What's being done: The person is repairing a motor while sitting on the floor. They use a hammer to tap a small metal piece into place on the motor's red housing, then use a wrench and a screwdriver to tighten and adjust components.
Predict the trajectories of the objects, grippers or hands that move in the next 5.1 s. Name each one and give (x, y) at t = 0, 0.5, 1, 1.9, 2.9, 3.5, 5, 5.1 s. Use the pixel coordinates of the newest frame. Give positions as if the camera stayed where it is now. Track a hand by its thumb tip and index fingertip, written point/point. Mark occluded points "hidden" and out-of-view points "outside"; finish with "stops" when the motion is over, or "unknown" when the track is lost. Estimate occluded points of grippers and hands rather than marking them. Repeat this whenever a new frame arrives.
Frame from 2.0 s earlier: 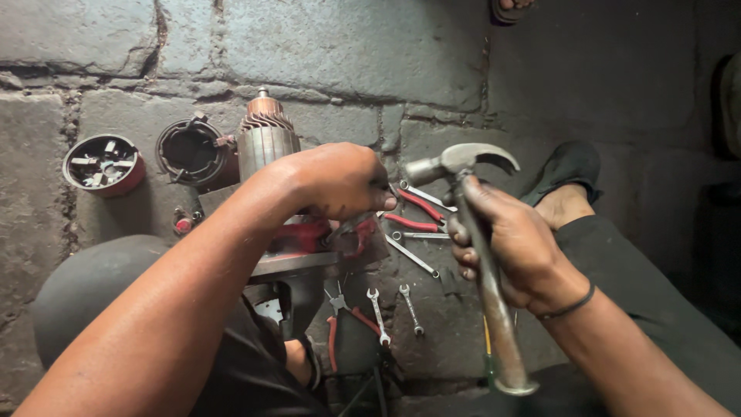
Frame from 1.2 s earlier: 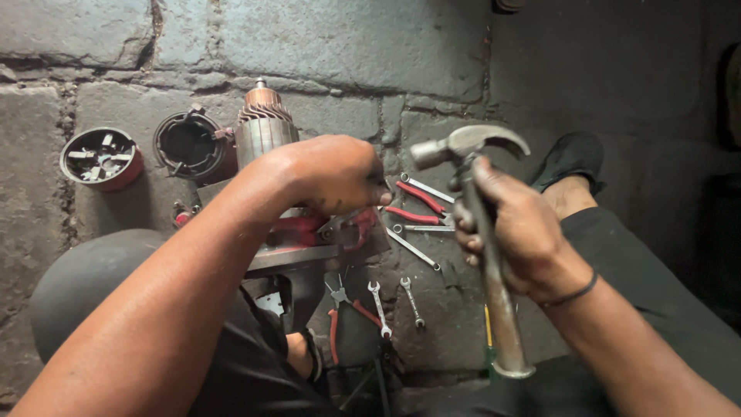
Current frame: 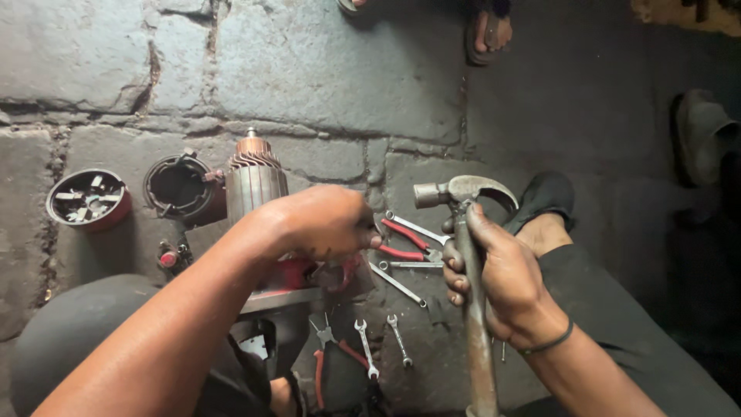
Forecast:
claw hammer: (470, 278) (472, 278) (457, 289) (462, 275) (456, 276) (473, 264) (441, 297) (438, 299)
small metal spanner: (318, 269) (326, 263) (324, 263) (326, 260) (333, 254) (334, 254) hidden hidden
left hand: (377, 242)/(355, 238) (374, 240)/(355, 231) (375, 244)/(355, 233) (375, 240)/(355, 231) (373, 236)/(352, 227) (377, 234)/(359, 228) (309, 325)/(316, 332) (305, 315)/(311, 331)
right hand: (477, 206)/(448, 231) (469, 210)/(445, 235) (445, 223)/(431, 251) (462, 208)/(443, 236) (454, 210)/(434, 235) (479, 196)/(450, 220) (426, 245)/(428, 259) (418, 252)/(422, 265)

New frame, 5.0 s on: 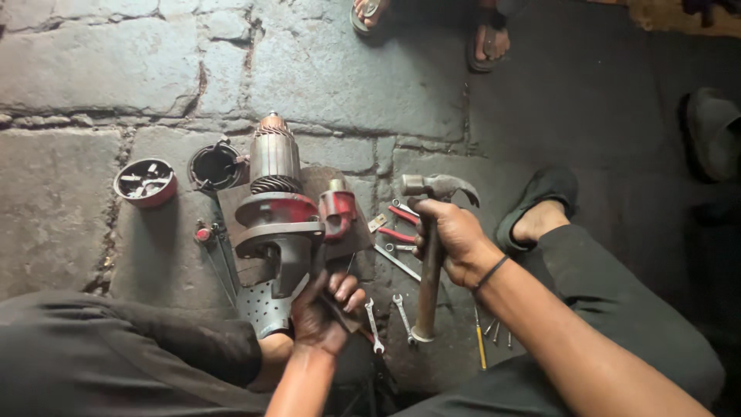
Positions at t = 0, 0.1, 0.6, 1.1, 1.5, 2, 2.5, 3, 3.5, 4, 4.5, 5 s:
claw hammer: (432, 249) (430, 253) (431, 270) (417, 289) (405, 305) (390, 325) stops
starter motor with red housing: (284, 208) (284, 208) (284, 208) (284, 208) (283, 216) (296, 209) (295, 211) (287, 202) (287, 187) (292, 227) (299, 237) (311, 237)
left hand: (320, 274)/(326, 282) (317, 264)/(322, 279) (315, 258)/(322, 273) (327, 247)/(347, 241) (336, 245)/(353, 226) (293, 290)/(292, 280) (304, 291)/(278, 271) (292, 281)/(267, 252) (273, 224)/(241, 191) (294, 100)/(275, 105) (317, 151)/(293, 143) (311, 150)/(298, 155)
right hand: (416, 203)/(419, 215) (410, 210)/(415, 222) (402, 238)/(407, 246) (310, 219)/(319, 182) (319, 215)/(315, 205) (332, 212)/(328, 201) (342, 261)/(331, 208) (328, 244)/(324, 204) (342, 241)/(330, 190) (346, 240)/(339, 249) (342, 234)/(327, 235) (335, 217)/(324, 228)

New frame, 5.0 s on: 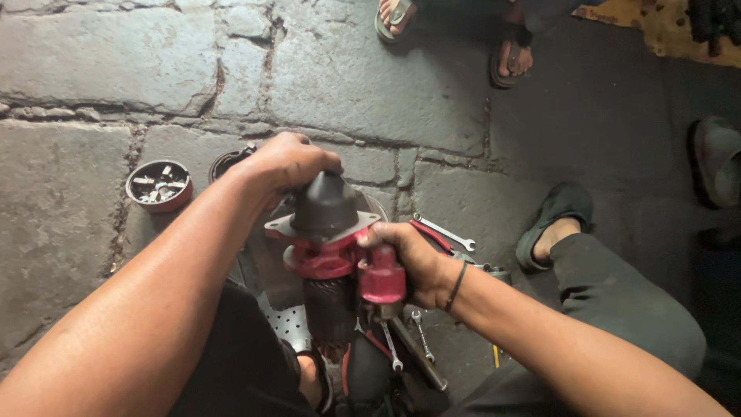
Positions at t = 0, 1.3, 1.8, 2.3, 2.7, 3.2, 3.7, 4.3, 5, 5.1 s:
starter motor with red housing: (332, 255) (336, 236) (343, 229) (350, 228) (346, 232) (343, 229) (354, 230) (352, 227) (402, 231) (402, 231)
wooden board: (303, 255) (304, 245) (305, 229) (324, 238) stops
left hand: (339, 167)/(323, 170) (264, 203)/(247, 212) (266, 184)/(251, 192) (334, 185)/(327, 161) (342, 199)/(325, 175) (341, 194)/(329, 169) (334, 196)/(323, 171) (322, 197)/(310, 166) (435, 146)/(435, 143) (472, 182)/(463, 158)
right hand: (365, 239)/(350, 248) (367, 188)/(355, 211) (372, 188)/(369, 213) (380, 173)/(377, 210) (361, 207)/(377, 199) (361, 209)/(376, 202) (351, 224)/(384, 199) (394, 175)/(388, 196) (426, 220)/(405, 194) (429, 231)/(411, 198)

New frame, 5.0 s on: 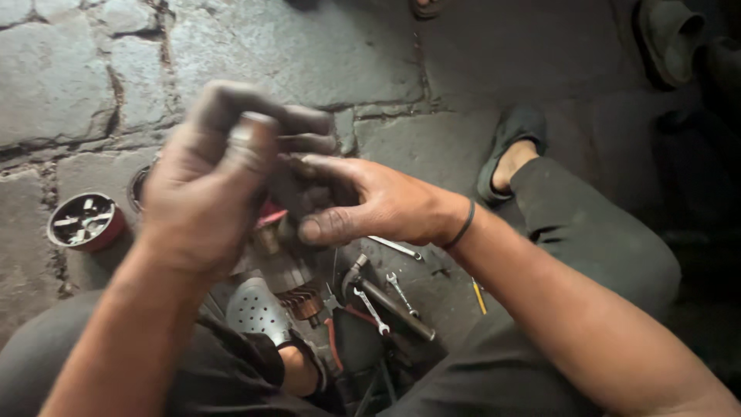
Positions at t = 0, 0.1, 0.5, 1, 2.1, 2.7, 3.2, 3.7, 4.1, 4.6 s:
starter motor with red housing: (276, 237) (276, 237) (245, 223) (242, 216) (239, 225) (239, 226) (239, 218) stops
long offset ring wrench: hidden hidden (399, 227) (399, 227) (399, 227) (387, 242) (357, 215) (287, 237) (289, 242) (345, 206)
left hand: (269, 129)/(277, 123) (330, 161)/(319, 132) (210, 194)/(176, 204) (216, 186)/(196, 193) (223, 202)/(185, 190) (208, 199)/(198, 198) (230, 187)/(196, 194) (226, 183)/(201, 190) (227, 183)/(198, 193) (231, 186)/(199, 196)
right hand: (301, 214)/(285, 184) (316, 223)/(298, 185) (396, 242)/(416, 259) (402, 261)/(414, 262) (380, 267)/(387, 262) (409, 238)/(404, 233) (384, 255)/(377, 227) (321, 301)/(301, 242) (319, 310)/(304, 245) (325, 228)/(331, 229)

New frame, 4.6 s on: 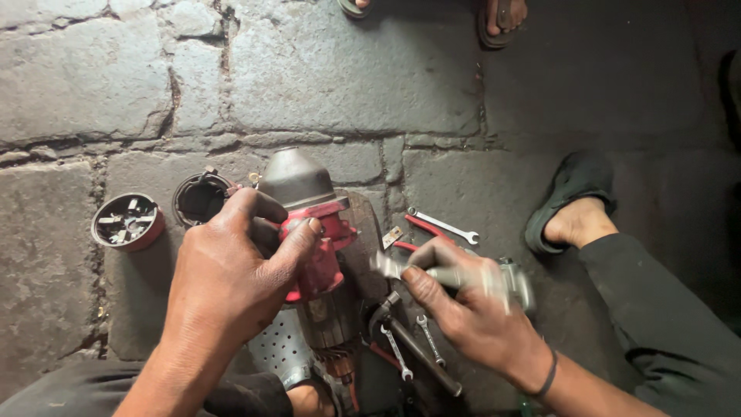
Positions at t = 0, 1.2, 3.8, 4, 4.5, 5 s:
starter motor with red housing: (313, 257) (310, 263) hidden (323, 283) (311, 271) (311, 271)
long offset ring wrench: (446, 276) (356, 320) (541, 341) (532, 341) (509, 323) (385, 340)
yellow screwdriver with green handle: (518, 362) (518, 362) (518, 362) (530, 394) outside outside
right hand: (406, 280)/(409, 277) (373, 360)/(359, 333) (512, 330)/(514, 329) (510, 327)/(510, 329) (488, 318)/(499, 311) (414, 227)/(387, 234)

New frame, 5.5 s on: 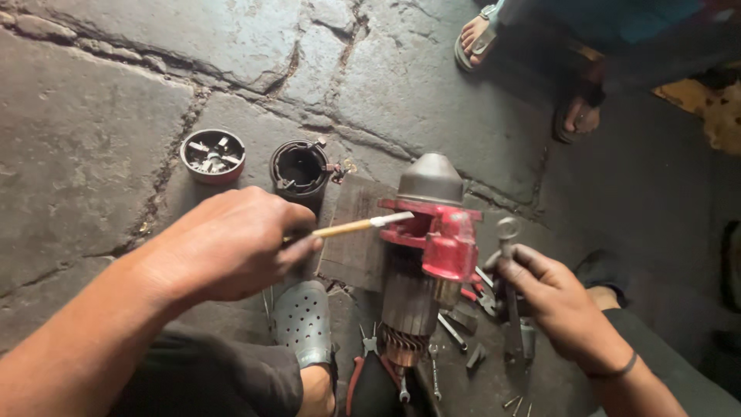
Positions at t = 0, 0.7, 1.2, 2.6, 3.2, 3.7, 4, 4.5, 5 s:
starter motor with red housing: (426, 255) (422, 239) (422, 240) (411, 247) stops
long offset ring wrench: (512, 301) (504, 318) (500, 320) (461, 300) (476, 317) (461, 320) (459, 308) (451, 309) (451, 316)
yellow screwdriver with green handle: (330, 231) (348, 226) (349, 227) (290, 220) (306, 220) (310, 228) (317, 229) (338, 209) (325, 209)
left hand: (319, 248)/(298, 246) (330, 239)/(326, 236) (326, 234)/(327, 236) (280, 232)/(277, 217) (292, 232)/(292, 217) (295, 238)/(286, 228) (304, 236)/(286, 231) (331, 213)/(313, 211) (305, 226)/(317, 191)
right hand: (503, 262)/(487, 267) (477, 271)/(478, 255) (474, 271)/(478, 255) (459, 296)/(477, 229) (474, 283)/(467, 222) (448, 297)/(463, 222) (440, 298)/(465, 219) (438, 288)/(462, 212) (440, 289)/(462, 216)

